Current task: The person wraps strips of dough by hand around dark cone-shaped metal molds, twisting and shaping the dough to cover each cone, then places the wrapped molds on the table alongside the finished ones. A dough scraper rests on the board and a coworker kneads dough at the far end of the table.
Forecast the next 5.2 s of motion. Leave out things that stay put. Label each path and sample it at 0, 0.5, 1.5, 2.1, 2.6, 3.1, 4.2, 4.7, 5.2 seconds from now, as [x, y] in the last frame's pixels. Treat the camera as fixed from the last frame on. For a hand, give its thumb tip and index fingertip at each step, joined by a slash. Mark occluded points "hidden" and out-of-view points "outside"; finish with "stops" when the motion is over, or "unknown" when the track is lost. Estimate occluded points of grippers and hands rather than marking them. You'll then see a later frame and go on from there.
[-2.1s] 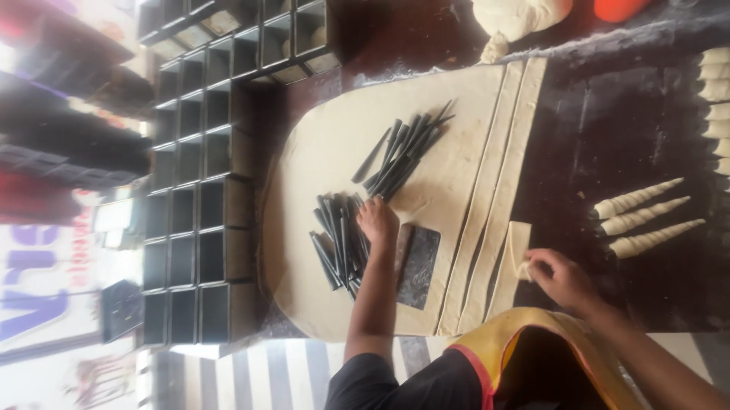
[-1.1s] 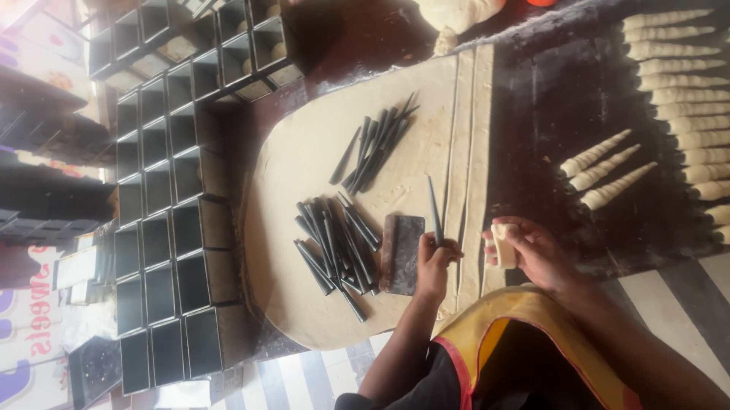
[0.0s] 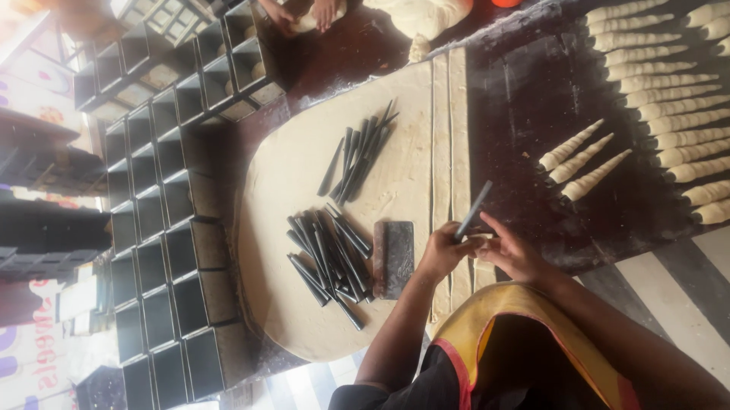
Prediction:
dark metal cone mold: [473, 212] [467, 216] [459, 262] [459, 275] [463, 262] [480, 258] [495, 234] [504, 234] [509, 241]
strip of pale dough: [482, 253] [474, 257] [479, 274] [481, 269] [481, 265] [489, 253] [499, 232] [515, 229] [519, 238]
left hand: [480, 242]/[480, 238] [473, 239]/[469, 240] [448, 272]/[449, 268] [446, 280]/[457, 274] [456, 282]/[464, 275] [461, 274]/[470, 269] [462, 255]/[465, 255] [459, 245]/[467, 248] [459, 248]/[467, 247]
right hand: [485, 248]/[483, 217] [476, 260]/[468, 260] [487, 245]/[476, 241] [490, 244]/[479, 238] [497, 245]/[481, 238] [497, 244]/[480, 238] [502, 235]/[482, 232] [504, 238]/[492, 229] [499, 244]/[488, 233]

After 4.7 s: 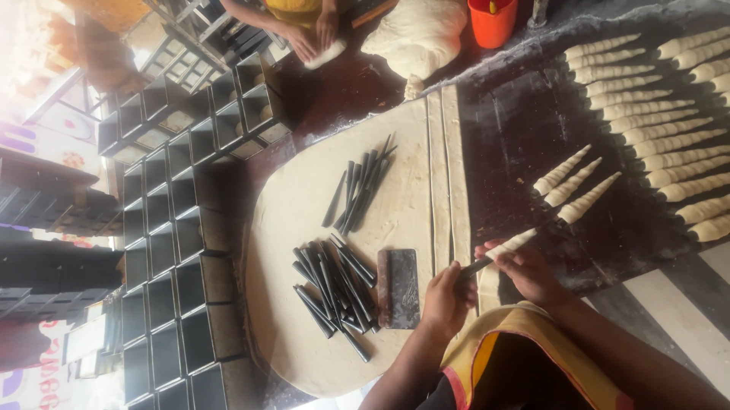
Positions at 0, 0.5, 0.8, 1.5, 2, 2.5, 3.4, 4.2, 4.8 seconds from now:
dark metal cone mold: [500, 251] [509, 258] [514, 249] [537, 253] [545, 245] [582, 187] [585, 184] [525, 195] [504, 226]
strip of pale dough: [509, 245] [518, 254] [518, 246] [541, 251] [547, 244] [583, 185] [585, 182] [525, 195] [504, 226]
left hand: [458, 267]/[466, 268] [458, 270]/[466, 268] [463, 267]/[466, 265] [474, 272]/[476, 270] [475, 268]/[478, 268] [480, 252]/[483, 252] [481, 258]/[480, 256] [448, 256]/[447, 252] [454, 252]/[434, 238]
right hand: [500, 255]/[488, 247] [496, 261]/[485, 252] [494, 260]/[483, 251] [501, 268]/[490, 255] [500, 266]/[491, 253] [503, 249]/[491, 239] [505, 248]/[495, 236] [472, 248]/[465, 246] [463, 269]/[460, 263]

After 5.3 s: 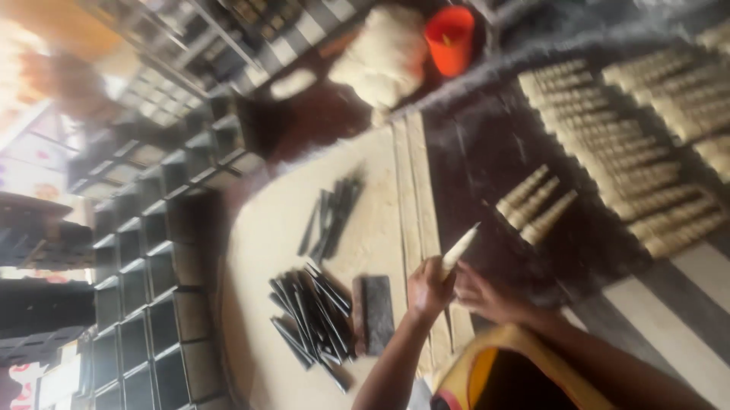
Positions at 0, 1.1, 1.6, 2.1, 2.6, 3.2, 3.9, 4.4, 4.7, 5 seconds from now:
dark metal cone mold: [459, 249] [539, 177] stops
dark metal cone mold: hidden hidden hidden hidden [337, 224] [474, 283] [479, 289] [481, 271] [487, 260] [492, 254]
strip of pale dough: [459, 249] [539, 177] stops
shorter strip of pale dough: [461, 325] [461, 325] [463, 274] [467, 274] [468, 274] [494, 285] [501, 281] [498, 278] [496, 271] [500, 254]
left hand: [454, 263]/[443, 253] [453, 248]/[444, 235] [404, 271]/[400, 268] [350, 252]/[336, 242] [343, 241]/[344, 244] [464, 304]/[467, 289] [467, 291]/[473, 284] [475, 290]/[481, 282] [477, 285]/[485, 278] [475, 285]/[482, 274]
right hand: [459, 294]/[454, 272] [471, 306]/[468, 302] [470, 266]/[475, 260] [487, 249]/[475, 250] [480, 253]/[469, 249] [492, 255]/[484, 248] [498, 253]/[488, 246] [508, 250]/[498, 247] [514, 246]/[499, 240] [509, 249]/[493, 242]

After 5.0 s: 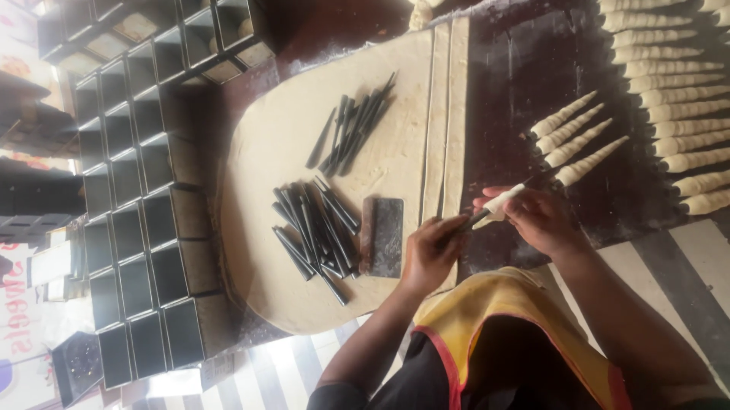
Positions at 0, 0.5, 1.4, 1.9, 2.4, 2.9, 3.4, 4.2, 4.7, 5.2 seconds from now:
dark metal cone mold: [489, 208] [491, 222] [485, 229] [478, 237] [472, 233] [469, 241] [467, 252] [474, 235] [484, 214] [497, 211]
shorter strip of pale dough: [498, 206] [500, 216] [492, 226] [488, 242] [488, 248] [488, 246] [489, 242] [492, 227] [502, 212] [510, 210]
left hand: [465, 240]/[474, 230] [460, 245]/[470, 241] [465, 253]/[466, 251] [458, 259]/[459, 255] [452, 254]/[458, 244] [449, 258]/[452, 248] [452, 256]/[464, 255] [452, 249]/[460, 241] [451, 233]/[454, 227] [453, 226]/[460, 222]
right hand: [510, 203]/[493, 195] [505, 219]/[487, 208] [488, 230]/[489, 230] [492, 231]/[482, 230] [493, 226]/[485, 225] [499, 227]/[487, 225] [502, 218]/[488, 213] [509, 209]/[492, 196] stops

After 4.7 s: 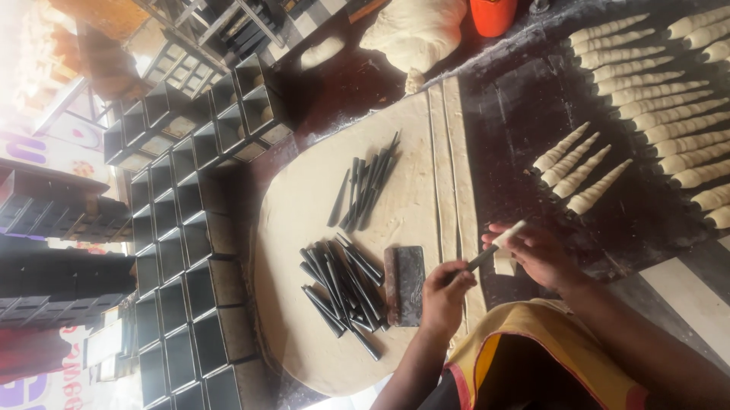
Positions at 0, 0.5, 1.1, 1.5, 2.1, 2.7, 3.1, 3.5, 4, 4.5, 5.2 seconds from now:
dark metal cone mold: [490, 249] [502, 245] [506, 219] [502, 203] [505, 194] [500, 178] [501, 163] [500, 156] [497, 158] [499, 159] [479, 157]
shorter strip of pale dough: [505, 245] [512, 242] [512, 217] [509, 197] [510, 189] [502, 174] [503, 158] [500, 154] [498, 157] [499, 159] [479, 157]
left hand: [461, 270]/[464, 265] [462, 263]/[468, 259] [460, 240]/[465, 238] [465, 230]/[471, 228] [470, 229]/[475, 228] [472, 217]/[475, 212] [480, 206]/[479, 205] [470, 200]/[471, 200] [469, 200]/[468, 199] [467, 202]/[469, 201] [479, 205]/[475, 206]
right hand: [511, 237]/[495, 230] [511, 240]/[497, 230] [508, 224]/[494, 213] [506, 209]/[493, 201] [509, 205]/[493, 198] [501, 199]/[489, 194] [502, 181]/[491, 180] [496, 182]/[485, 177] [492, 188]/[479, 180] [491, 191]/[476, 182] [486, 192]/[474, 187]

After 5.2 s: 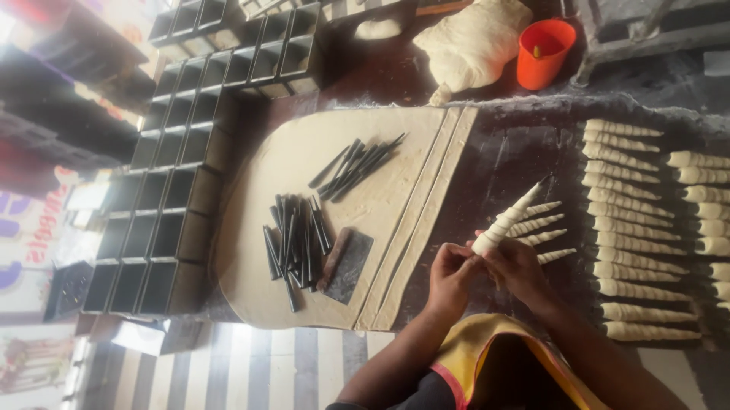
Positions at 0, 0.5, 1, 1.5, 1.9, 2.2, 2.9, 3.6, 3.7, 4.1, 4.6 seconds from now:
dark metal cone mold: [505, 220] [514, 216] [521, 222] [515, 205] [526, 206] [508, 219] [505, 205] [479, 218] [460, 225] [460, 225] hidden
shorter strip of pale dough: [505, 220] [514, 216] [521, 222] [515, 205] [526, 206] [508, 219] [505, 205] [479, 218] [460, 225] [460, 225] hidden
left hand: [473, 255]/[468, 254] [475, 257]/[467, 252] [472, 258]/[464, 252] [461, 239]/[457, 238] [465, 242]/[459, 234] [479, 253]/[474, 226] [478, 245]/[476, 232] [464, 258]/[464, 239] [442, 252]/[441, 234] [359, 242]/[355, 233] [357, 210]/[357, 195]
right hand: [487, 250]/[476, 236] [490, 249]/[483, 251] [490, 254]/[479, 258] [480, 243]/[469, 241] [471, 242]/[467, 237] [464, 266]/[461, 258] [471, 258]/[471, 248] [484, 281]/[497, 266] [485, 283]/[497, 269] [479, 249]/[482, 243] [455, 183]/[467, 179]

